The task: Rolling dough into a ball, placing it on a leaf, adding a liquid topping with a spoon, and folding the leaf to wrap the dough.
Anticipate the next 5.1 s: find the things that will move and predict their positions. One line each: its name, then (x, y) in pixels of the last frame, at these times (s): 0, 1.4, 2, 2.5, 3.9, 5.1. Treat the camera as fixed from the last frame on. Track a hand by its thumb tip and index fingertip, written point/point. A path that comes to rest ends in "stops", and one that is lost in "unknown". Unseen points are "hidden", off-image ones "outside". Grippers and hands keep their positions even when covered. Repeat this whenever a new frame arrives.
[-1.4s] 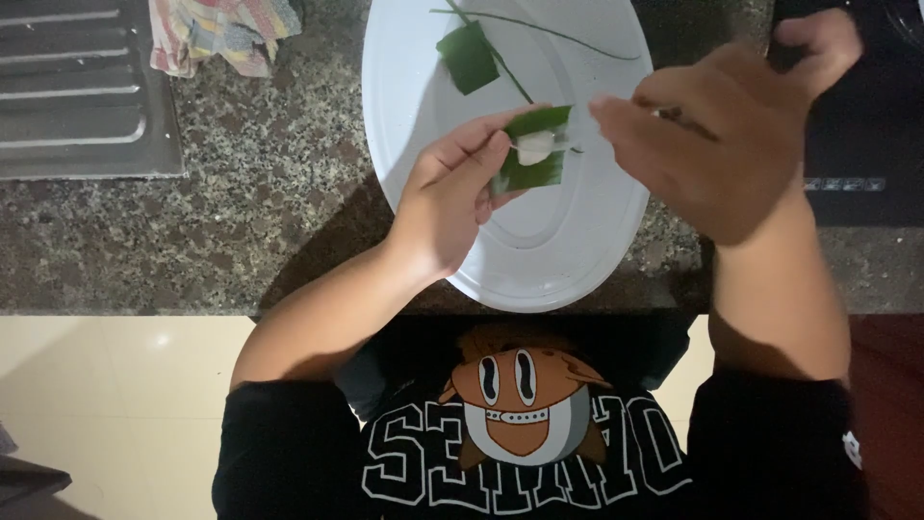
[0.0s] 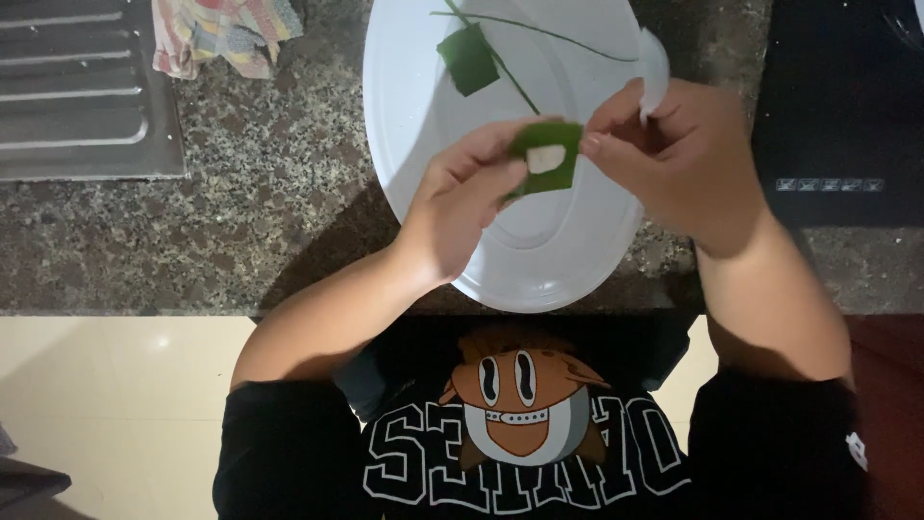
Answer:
square green banana leaf wrapper: (544, 159) (519, 136) (523, 141) (522, 141) (516, 135) (534, 155)
small white dough piece: (544, 159) (519, 129) (523, 135) (521, 136) (518, 135) (535, 153)
clear plastic spoon: (651, 78) (566, 122) (571, 119) (569, 121) (574, 115) (615, 98)
left hand: (511, 154)/(549, 123) (483, 127)/(518, 93) (486, 132)/(526, 105) (486, 130)/(521, 100) (478, 129)/(515, 96) (509, 144)/(546, 111)
right hand: (587, 129)/(589, 145) (602, 96)/(611, 98) (641, 49)/(618, 102) (612, 71)/(609, 103) (634, 68)/(622, 107) (666, 101)/(654, 91)

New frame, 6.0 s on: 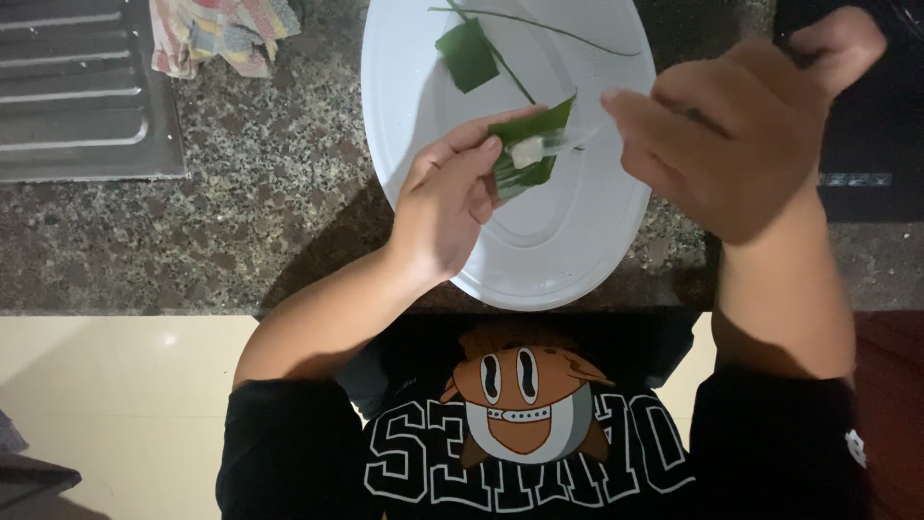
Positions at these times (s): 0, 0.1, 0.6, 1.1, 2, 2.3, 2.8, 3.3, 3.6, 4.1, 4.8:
square green banana leaf wrapper: (527, 150) (527, 150) (522, 150) (525, 151) (524, 152) (525, 152) (492, 119) (488, 117) (490, 117) stops
small white dough piece: (527, 150) (527, 150) (522, 150) (525, 152) (524, 154) (525, 156) (494, 129) stops
clear plastic spoon: (572, 137) (572, 136) (571, 134) (574, 135) (573, 136) (568, 140) (544, 145) (531, 147) (532, 142) stops
left hand: (496, 144)/(535, 113) (494, 144)/(533, 113) (490, 142)/(533, 111) (492, 142)/(535, 112) (490, 142)/(533, 107) (494, 140)/(538, 108) (463, 125)/(494, 82) stops
right hand: (657, 72)/(613, 107) (644, 74)/(616, 112) (637, 72)/(617, 108) (658, 67)/(621, 118) (647, 68)/(616, 114) (655, 73)/(610, 114) (578, 131)/(595, 118) (557, 129)/(573, 123) (556, 130)/(578, 125) (559, 118)/(579, 126) (567, 122)/(581, 124)

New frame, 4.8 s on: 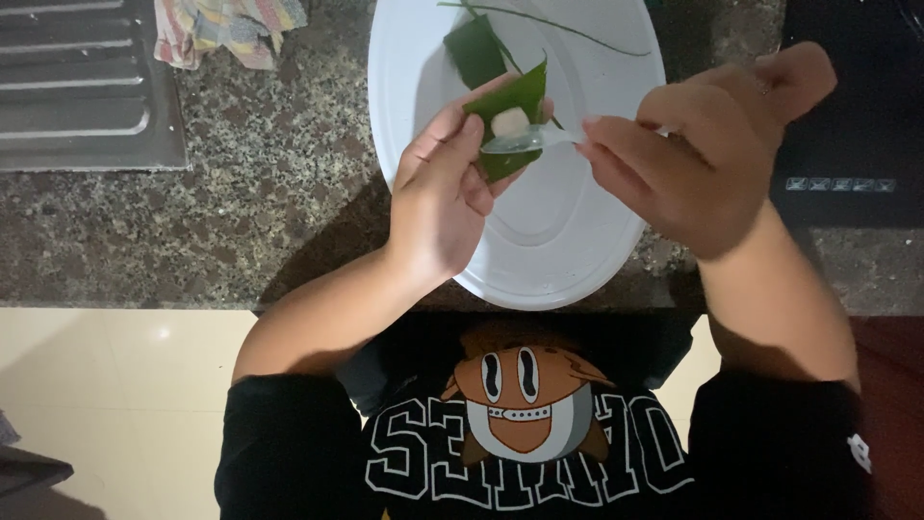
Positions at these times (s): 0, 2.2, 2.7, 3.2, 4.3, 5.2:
clear plastic spoon: (549, 137) hidden hidden outside (578, 116) (604, 106)
left hand: (476, 124)/(508, 77) (499, 151)/(513, 90) (503, 141)/(521, 86) (469, 118)/(503, 87) (475, 114)/(513, 85) (477, 119)/(504, 73)

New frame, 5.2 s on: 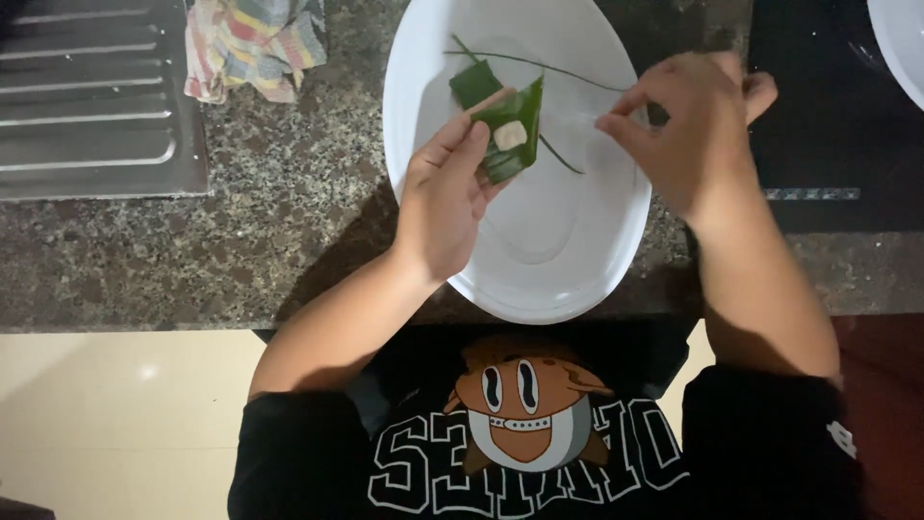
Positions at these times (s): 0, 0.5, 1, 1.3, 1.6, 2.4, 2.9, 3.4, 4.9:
square green banana leaf wrapper: (510, 133) (547, 169) (556, 177) (559, 181) (559, 183) (559, 185) (557, 184) (551, 175) (564, 160)
small white dough piece: (510, 136) (547, 167) (559, 167) (561, 178) hidden hidden hidden hidden hidden
left hand: (479, 129)/(502, 90) (522, 157)/(549, 134) (528, 163)/(547, 140) (526, 168)/(555, 155) (524, 174)/(555, 171) (544, 178)/(547, 137) (540, 168)/(551, 161) (530, 161)/(542, 158) (544, 183)/(552, 150)
right hand: (601, 120)/(620, 118) (574, 147)/(581, 158) (584, 148)/(592, 143) (601, 154)/(595, 162) (597, 163)/(596, 181) (572, 160)/(577, 164) (573, 155)/(582, 166) (618, 119)/(592, 132) (571, 162)/(599, 153)

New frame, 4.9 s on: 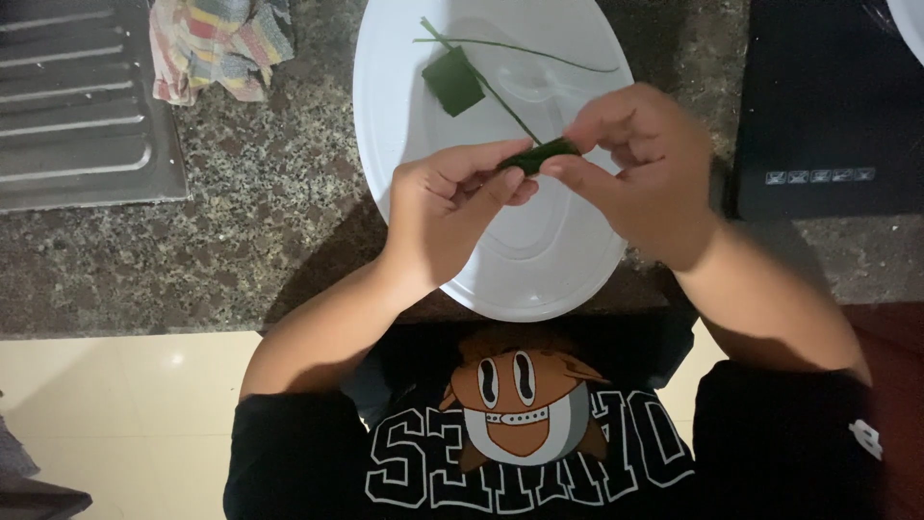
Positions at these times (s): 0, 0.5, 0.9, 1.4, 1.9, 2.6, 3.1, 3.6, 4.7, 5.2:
square green banana leaf wrapper: (537, 156) (537, 157) (534, 158) (538, 162) (534, 167) (531, 166) (544, 159) (423, 165) (387, 47) (396, 51)
thin green leaf strip: (515, 48) (515, 48) (515, 48) (515, 48) (515, 48) (515, 48) (515, 48) (515, 48) (515, 48) (462, 45)
left hand: (515, 182)/(524, 145) (515, 178)/(520, 142) (516, 180)/(518, 144) (530, 182)/(533, 173) (529, 180)/(539, 182) (528, 180)/(542, 178) (532, 183)/(536, 166) (437, 158)/(441, 186) (373, 78)/(380, 61) (371, 84)/(374, 45)
right hand: (546, 158)/(575, 147) (541, 160)/(552, 163) (542, 164)/(553, 171) (540, 170)/(552, 173) (542, 164)/(544, 168) (542, 160)/(540, 164) (541, 166)/(545, 158) (594, 119)/(582, 111) (535, 44)/(544, 40) (524, 25)/(525, 49)

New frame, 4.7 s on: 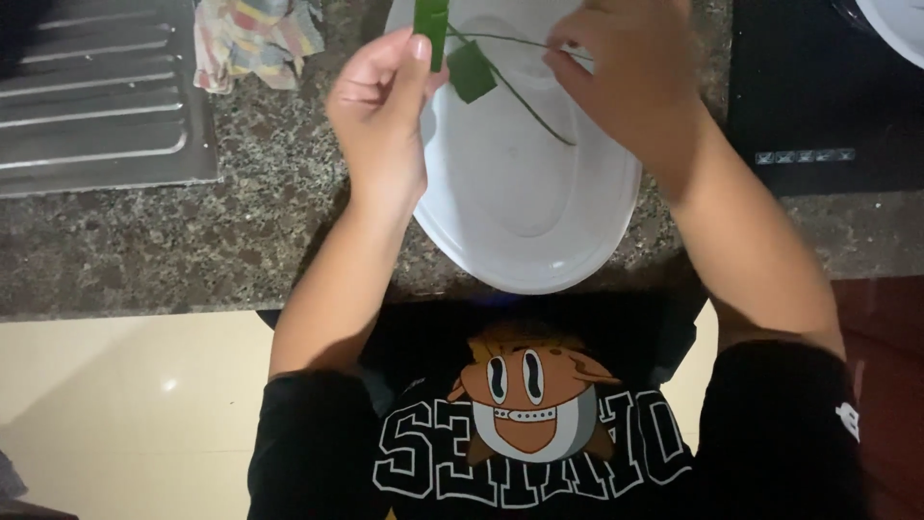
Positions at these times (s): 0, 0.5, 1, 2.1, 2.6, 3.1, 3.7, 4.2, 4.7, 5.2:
square green banana leaf wrapper: (430, 26) (436, 32) (499, 76) (546, 144) (521, 109) (530, 112) (502, 131) (519, 106) stops
thin green leaf strip: (513, 39) (483, 45) hidden (513, 114) (512, 156) (526, 162) hidden hidden (544, 91) (537, 93)
left hand: (418, 51)/(423, 40) (414, 59)/(417, 28) (467, 91)/(457, 66) (524, 146)/(528, 137) (492, 116)/(501, 103) (505, 122)/(513, 103) (494, 120)/(509, 116) (494, 129)/(507, 123) (508, 135)/(515, 128) (503, 128)/(514, 125)
right hand: (547, 44)/(555, 41) (535, 34)/(536, 55) outside/(648, 37) (561, 106)/(539, 93) (513, 151)/(530, 156) (523, 159)/(526, 163) (518, 159)/(521, 167) (525, 140)/(527, 143) (531, 126)/(545, 126) (524, 126)/(522, 128)

